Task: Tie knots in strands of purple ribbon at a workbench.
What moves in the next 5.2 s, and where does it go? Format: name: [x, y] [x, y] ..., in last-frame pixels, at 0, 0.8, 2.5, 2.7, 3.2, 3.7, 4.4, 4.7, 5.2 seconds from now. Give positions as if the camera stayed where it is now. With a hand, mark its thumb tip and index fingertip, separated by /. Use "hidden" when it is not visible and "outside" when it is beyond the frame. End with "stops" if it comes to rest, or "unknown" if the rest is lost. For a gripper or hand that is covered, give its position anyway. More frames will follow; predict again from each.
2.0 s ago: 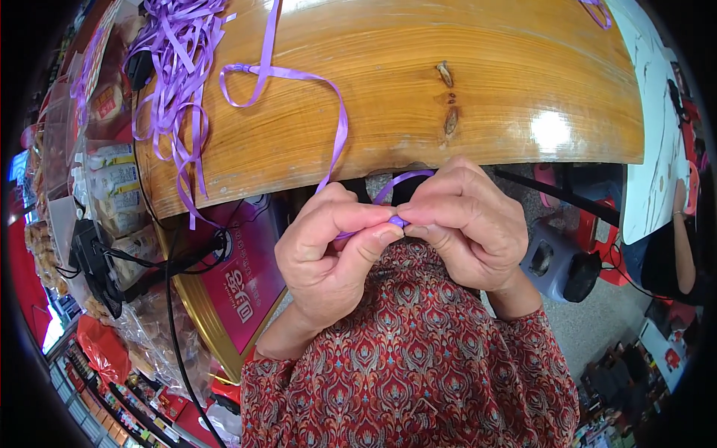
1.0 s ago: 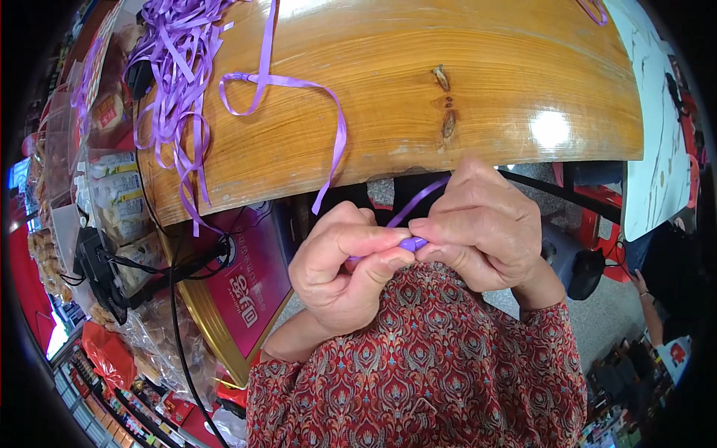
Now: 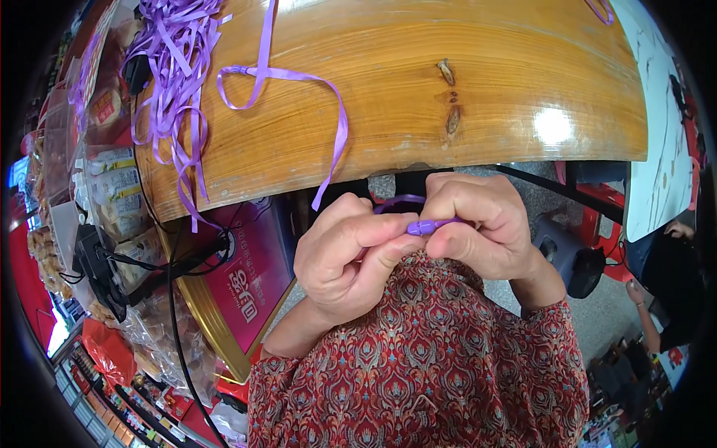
purple ribbon strand: [422, 227] [409, 222] [428, 206] [458, 191] [624, 16] hidden hidden hidden hidden
purple ribbon strand: [263, 72] [263, 72] [263, 72] [263, 72] [263, 72] [261, 73] [273, 73] [279, 67] outside
left hand: [419, 239]/[404, 222] [402, 234]/[396, 217] [420, 225]/[411, 196] [426, 198]/[425, 159] [377, 146]/[370, 96] [331, 148]/[326, 123] [306, 171]/[301, 156] [252, 133]/[219, 95] [366, 19]/outside
right hand: [426, 255]/[431, 232] [418, 234]/[418, 207] [455, 221]/[451, 193] [509, 249]/[504, 232] unknown

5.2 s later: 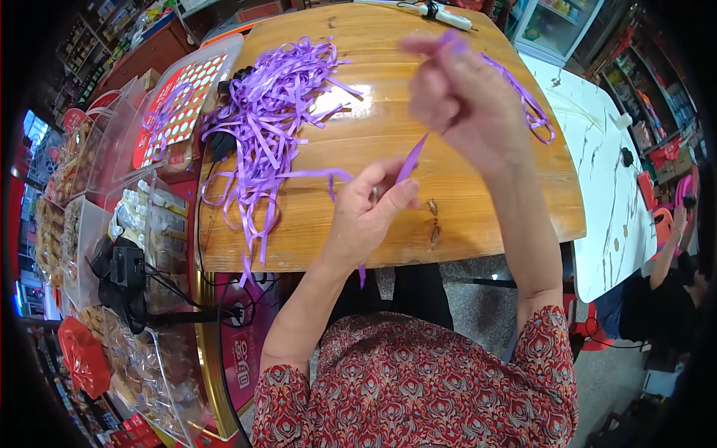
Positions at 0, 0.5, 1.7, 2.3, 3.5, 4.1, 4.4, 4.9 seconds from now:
purple ribbon strand: [410, 164] [401, 181] [424, 193] [433, 231] [420, 240] [382, 209] [357, 198] [350, 185]
small bunch of knotted purple ribbons: [529, 106] [529, 106] [529, 106] [529, 106] [529, 106] [528, 98] [512, 91] [594, 147]
left hand: [404, 186]/[397, 158] [331, 214]/[329, 205] [426, 208]/[427, 197] [429, 204]/[431, 180] [425, 244]/[424, 239] [387, 216]/[388, 212] [363, 199]/[368, 197] [371, 173]/[372, 177]
right hand: [441, 54]/[398, 47] [574, 90]/[555, 64] [463, 198]/[460, 188] [454, 217]/[455, 202] [449, 251]/[447, 226] [479, 124]/[498, 97] [465, 95]/[484, 83] [616, 139]/[617, 138]

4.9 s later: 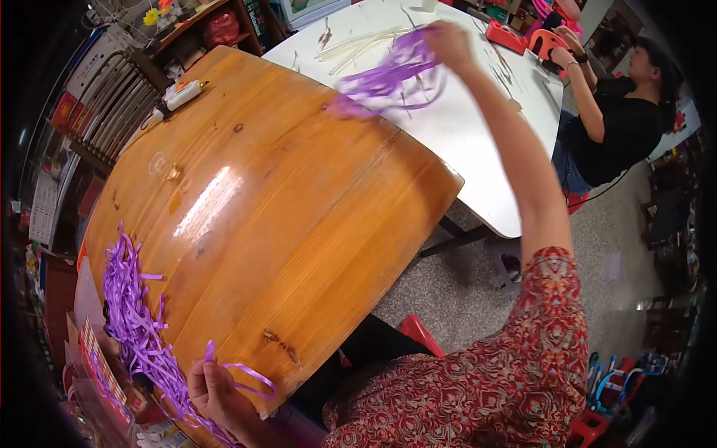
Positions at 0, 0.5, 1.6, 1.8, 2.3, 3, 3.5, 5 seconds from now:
purple ribbon strand: [215, 361] [235, 348] [264, 378] [252, 360] [248, 368] [247, 396] [246, 396] [259, 397]
small bunch of knotted purple ribbons: [394, 74] [494, 75] stops
left hand: [205, 366]/[211, 363] [222, 354]/[225, 353] [249, 367]/[246, 363] [253, 368]/[244, 362] [264, 372]/[254, 369] [251, 393]/[251, 390] [255, 388]/[250, 384] [266, 392]/[260, 393]
right hand: [417, 34]/[419, 31] [465, 47]/[469, 34] [279, 389]/[262, 389] [271, 376]/[250, 375] [267, 369]/[244, 371] [269, 394]/[239, 393] [267, 386]/[245, 385] [265, 385]/[266, 387]

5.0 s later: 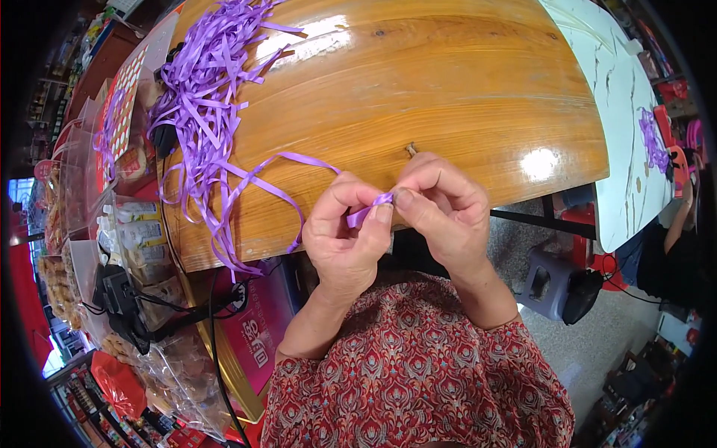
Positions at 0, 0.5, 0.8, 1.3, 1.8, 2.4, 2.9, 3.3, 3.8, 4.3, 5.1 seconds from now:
purple ribbon strand: [372, 206] [378, 194] [377, 193] [397, 200] [373, 219] [365, 213] [380, 217] [369, 179] [339, 217] [350, 160] [394, 143]
left hand: [386, 204]/[379, 201] [383, 207]/[377, 196] [380, 205]/[374, 193] [399, 212]/[395, 201] [397, 214]/[394, 210] [371, 217]/[366, 215] [376, 221]/[371, 220] [335, 188]/[341, 185] [85, 216]/[94, 209] [196, 136]/[150, 143] [388, 140]/[385, 108]
right hand: [402, 194]/[402, 197] [396, 197]/[394, 191] [395, 204]/[400, 189] [417, 196]/[421, 188] [410, 241]/[402, 199] [446, 206]/[448, 186] [420, 226]/[419, 197] [390, 223]/[381, 166] [471, 217]/[465, 198] [464, 173]/[452, 156] [454, 160]/[447, 146]

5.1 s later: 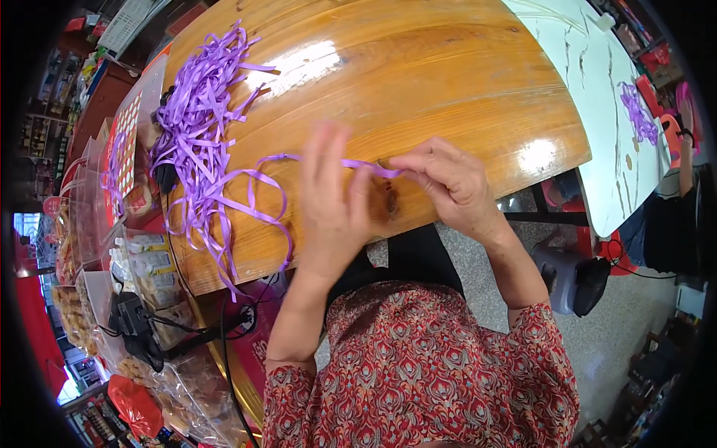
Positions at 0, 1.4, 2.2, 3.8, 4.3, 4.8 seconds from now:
purple ribbon strand: [353, 165] [371, 195] [364, 187] [372, 192] [361, 199] [351, 197]
left hand: [349, 163]/[340, 135] [387, 196]/[385, 177] [374, 184]/[372, 178] [374, 195]/[374, 190] [367, 198]/[367, 194] [362, 199]/[358, 194]
right hand: [411, 171]/[401, 160] [416, 192]/[413, 182] [405, 194]/[393, 175] [391, 198]/[378, 177] [396, 202]/[376, 180] [375, 195]/[375, 183]

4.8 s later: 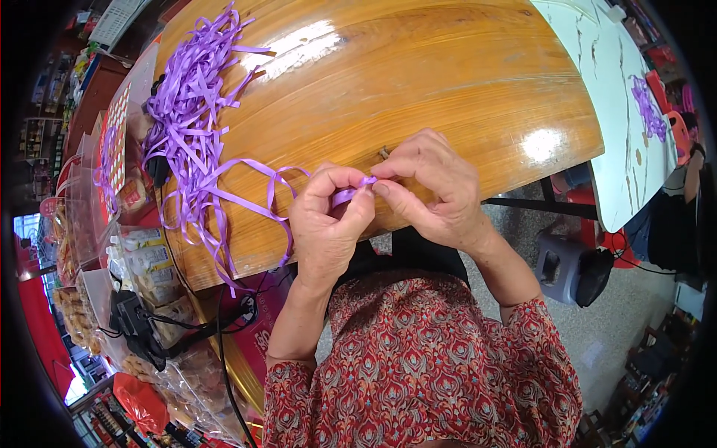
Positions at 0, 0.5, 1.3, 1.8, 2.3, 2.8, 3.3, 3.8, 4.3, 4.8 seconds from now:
purple ribbon strand: [356, 188] [362, 182] [365, 189] [361, 189] [360, 196] [373, 201] [358, 208] [354, 216] [347, 218] [353, 222]
left hand: [368, 189]/[364, 184] [362, 191]/[358, 182] [358, 198]/[359, 187] [355, 199]/[353, 184] [356, 199]/[357, 191] [383, 208]/[379, 196] [379, 207]/[376, 198] [380, 214]/[376, 209] [371, 216]/[368, 214] [386, 216]/[381, 214]
right hand: [382, 186]/[384, 174] [376, 175]/[376, 175] [378, 186]/[379, 187] [376, 190]/[375, 181] [378, 208]/[378, 195] [396, 191]/[404, 186] [406, 210]/[402, 176] [425, 220]/[403, 192] [423, 214]/[411, 166] [411, 231]/[408, 204]

